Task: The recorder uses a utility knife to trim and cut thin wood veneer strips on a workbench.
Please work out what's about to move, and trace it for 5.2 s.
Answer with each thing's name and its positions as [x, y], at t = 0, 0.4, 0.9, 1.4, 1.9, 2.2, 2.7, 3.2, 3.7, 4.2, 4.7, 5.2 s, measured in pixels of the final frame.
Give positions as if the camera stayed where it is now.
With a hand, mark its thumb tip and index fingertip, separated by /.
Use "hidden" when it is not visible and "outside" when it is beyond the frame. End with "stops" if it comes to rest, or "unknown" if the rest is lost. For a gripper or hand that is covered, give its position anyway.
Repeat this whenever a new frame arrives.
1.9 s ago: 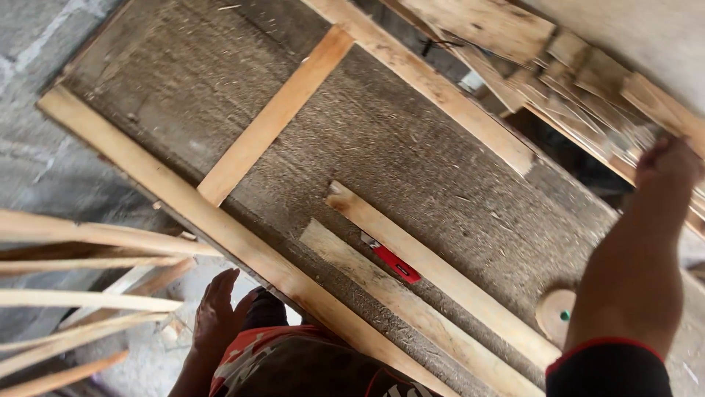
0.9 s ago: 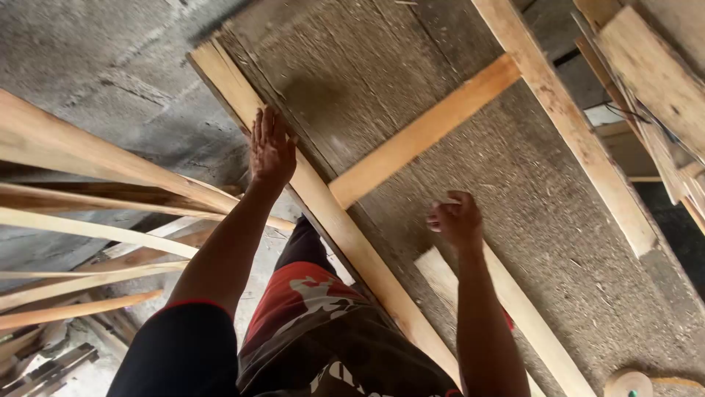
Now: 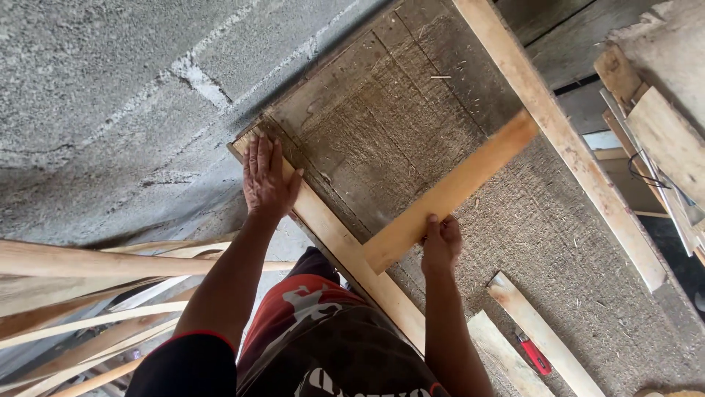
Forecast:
medium-length orange veneer strip: [452, 191] [375, 91] [351, 69] [342, 61] [339, 60] [346, 58] [341, 58] [341, 57] [351, 45] [352, 52] [355, 58] [385, 101]
left hand: [301, 168]/[274, 138] [298, 170]/[271, 141] [294, 170]/[265, 142] [291, 171]/[258, 142] [291, 172]/[263, 143] [293, 173]/[268, 142] [296, 172]/[270, 143] [295, 169]/[271, 139] [296, 168]/[271, 138] [294, 168]/[270, 137] [295, 172]/[271, 140] [299, 175]/[278, 144]
right hand: [432, 213]/[433, 211] [372, 120]/[371, 124] [341, 95]/[344, 102] [329, 95]/[333, 104] [322, 96]/[331, 107] [332, 88]/[349, 99] [386, 26]/outside [386, 6]/outside outside outside [361, 53]/[385, 27] [297, 155]/[315, 126]

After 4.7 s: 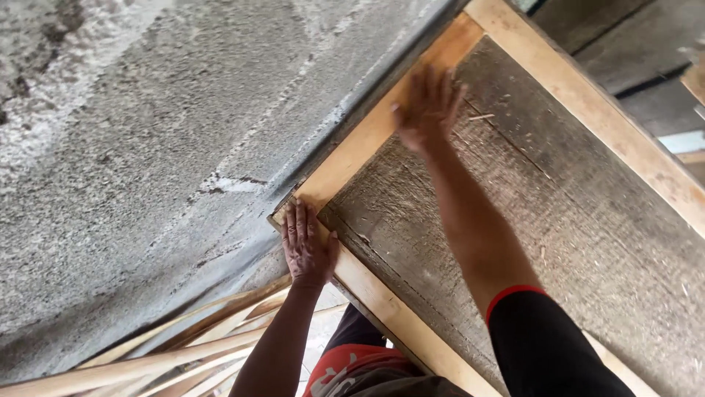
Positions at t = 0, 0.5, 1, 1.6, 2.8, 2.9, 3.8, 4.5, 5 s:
medium-length orange veneer strip: [386, 119] [423, 165] [423, 165] [423, 165] [423, 165] [423, 165] hidden hidden hidden
left hand: [334, 233]/[307, 204] [338, 230]/[315, 202] [329, 217]/[300, 187] [436, 339]/[440, 306] [526, 375]/[566, 366] [537, 376]/[572, 371] outside outside outside
right hand: [391, 102]/[415, 69] [335, 216]/[350, 184] [447, 369]/[471, 346] outside outside outside outside outside outside

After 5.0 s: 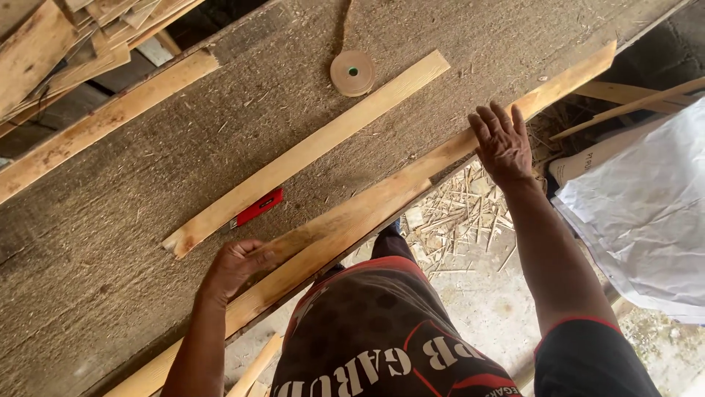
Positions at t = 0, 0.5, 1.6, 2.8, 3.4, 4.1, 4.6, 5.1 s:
long mottled veneer strip: [443, 158] [557, 87] [637, 26] outside outside [623, 55] outside outside
left hand: [273, 254]/[279, 253] [288, 185]/[287, 182] [401, 159]/[391, 150] [501, 134]/[499, 127] [416, 147]/[409, 145] [281, 208]/[276, 200] [299, 180]/[281, 143] [298, 177]/[288, 147]
right hand: [477, 148]/[471, 112] [560, 163]/[588, 128] [614, 58]/[594, 33] [547, 127]/[523, 103] [568, 98]/[548, 77] [580, 96]/[568, 76] [562, 108]/[529, 93] [584, 91]/[542, 81]

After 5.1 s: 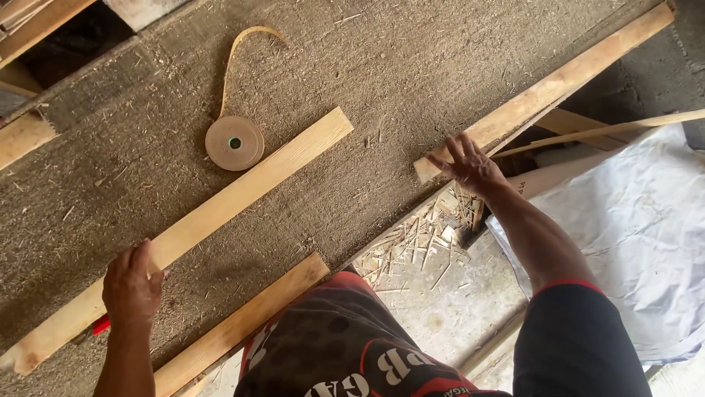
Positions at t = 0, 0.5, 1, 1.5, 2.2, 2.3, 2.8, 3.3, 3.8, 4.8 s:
long mottled veneer strip: [548, 93] [544, 78] [554, 73] [535, 93] [438, 167] stops
long pale veneer strip with a brown knot at one end: [182, 236] [191, 237] [192, 231] [166, 235] [300, 144] [318, 147] [361, 86] outside outside outside
left hand: [161, 272]/[144, 241] [172, 268]/[155, 241] [169, 264]/[152, 238] [165, 261]/[134, 234] [284, 182]/[262, 154] [311, 178]/[290, 139] [327, 188]/[291, 148] [255, 229]/[197, 211] [262, 229]/[201, 209] [266, 231]/[204, 211]
right hand: [467, 163]/[426, 153] [454, 153]/[412, 143] [459, 150]/[425, 142] [470, 169]/[434, 156] [268, 256]/[261, 242] [245, 271]/[238, 239] [275, 195]/[278, 188] [343, 1]/outside outside [272, 22]/[278, 23]

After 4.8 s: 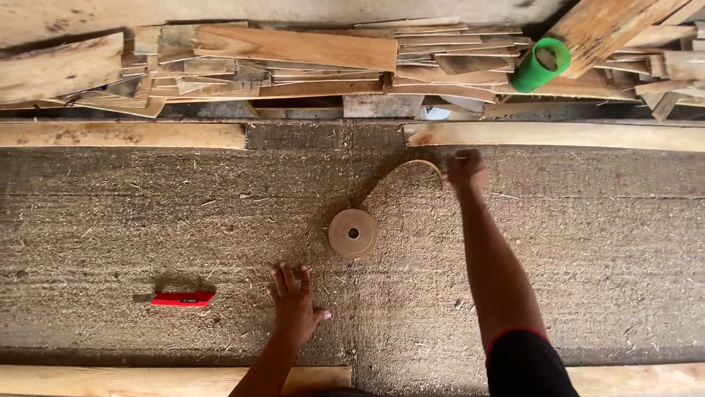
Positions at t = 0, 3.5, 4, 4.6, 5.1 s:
left hand: [332, 314]/[299, 265] [331, 302]/[299, 255] [334, 302]/[302, 252] [332, 293]/[300, 248] [493, 382]/[524, 321]

